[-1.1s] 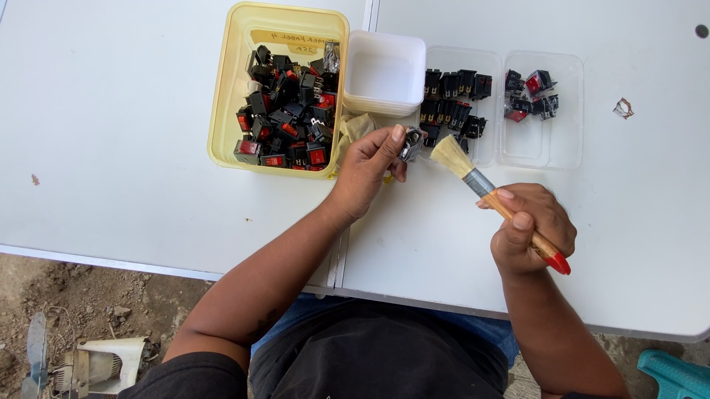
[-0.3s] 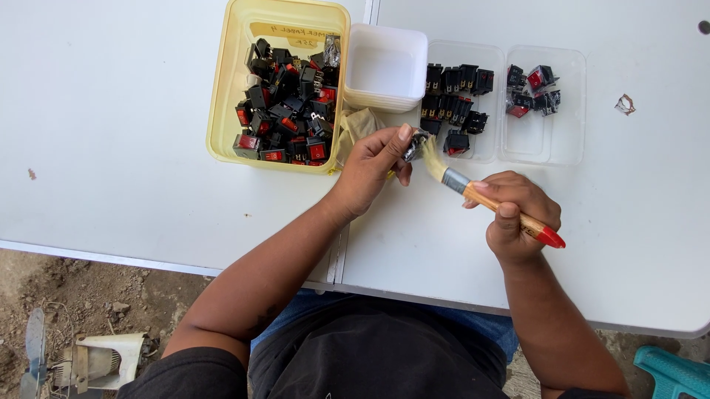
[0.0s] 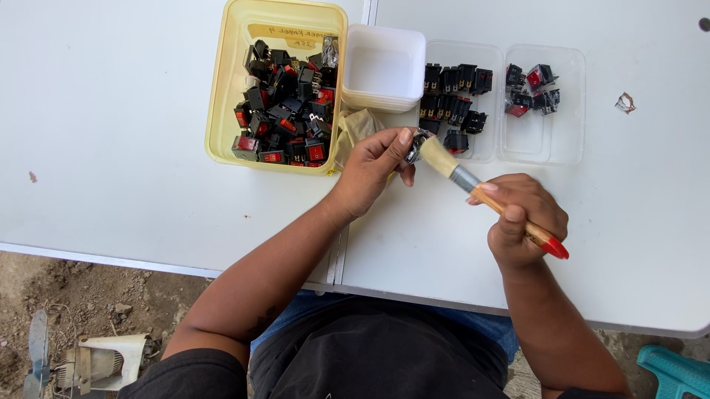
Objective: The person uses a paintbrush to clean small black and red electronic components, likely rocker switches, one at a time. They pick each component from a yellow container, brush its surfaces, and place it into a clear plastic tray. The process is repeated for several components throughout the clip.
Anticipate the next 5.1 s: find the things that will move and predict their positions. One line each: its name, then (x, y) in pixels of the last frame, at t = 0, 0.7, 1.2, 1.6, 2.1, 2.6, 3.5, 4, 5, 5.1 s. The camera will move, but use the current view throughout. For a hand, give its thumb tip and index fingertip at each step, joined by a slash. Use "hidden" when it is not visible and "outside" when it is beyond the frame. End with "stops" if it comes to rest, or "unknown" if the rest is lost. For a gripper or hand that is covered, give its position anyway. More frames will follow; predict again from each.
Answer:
wooden paintbrush with red tip: (493, 197) (496, 202) (490, 204) (482, 211) (518, 210) (466, 202) (499, 200) (461, 249) (492, 179) (499, 155)
black and red rocker switch: (416, 145) (419, 140) (405, 141) (407, 141) (414, 148) (436, 180) (541, 131) stops
black rocker switch with silvery film: (330, 51) (330, 51) (330, 51) (330, 51) (330, 51) (330, 51) (330, 51) (330, 51) outside (382, 55)
left hand: (408, 129)/(423, 130) (419, 148)/(418, 126) (419, 145)/(400, 138) (419, 147)/(401, 135) (421, 153)/(407, 141) (450, 198)/(432, 167) (434, 175)/(435, 165) (270, 47)/(268, 33) (311, 12)/outside (372, 73)/(367, 40)
right hand: (513, 210)/(486, 190) (516, 192)/(486, 194) (508, 209)/(485, 199) (491, 201)/(470, 204) (564, 167)/(524, 206) (429, 201)/(442, 160) (491, 170)/(484, 153) (469, 289)/(444, 217) (486, 199)/(492, 166) (489, 169)/(503, 151)

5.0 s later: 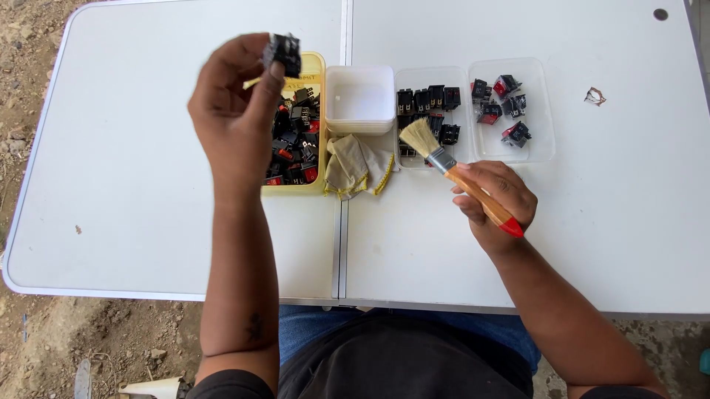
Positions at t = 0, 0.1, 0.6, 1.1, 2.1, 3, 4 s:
wooden paintbrush with red tip: (463, 180) (468, 158) (484, 155) (462, 160) (470, 182) (487, 155) (484, 185)
black rocker switch with silvery film: (283, 54) (342, 90) (389, 137) (392, 138) (395, 137) (398, 140) (390, 147)
left hand: (279, 67)/(268, 44) (336, 105)/(327, 80) (389, 147)/(384, 125) (391, 149)/(388, 127) (391, 149)/(385, 127) (392, 150)/(390, 128) (376, 137)/(387, 126)
right hand: (459, 199)/(462, 169) (461, 173)/(470, 154) (487, 162)/(488, 147) (461, 171)/(459, 157) (470, 183)/(464, 177) (490, 161)/(488, 153) (489, 184)/(482, 182)

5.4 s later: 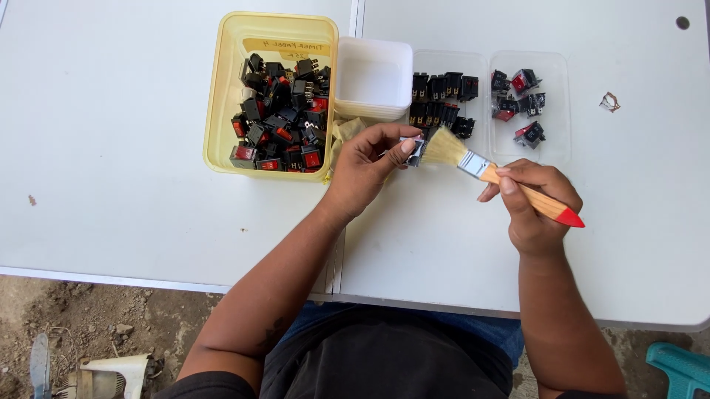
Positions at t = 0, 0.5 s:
wooden paintbrush with red tip: (505, 181) (489, 185)
right hand: (506, 181)/(503, 177) (494, 189)/(490, 182)

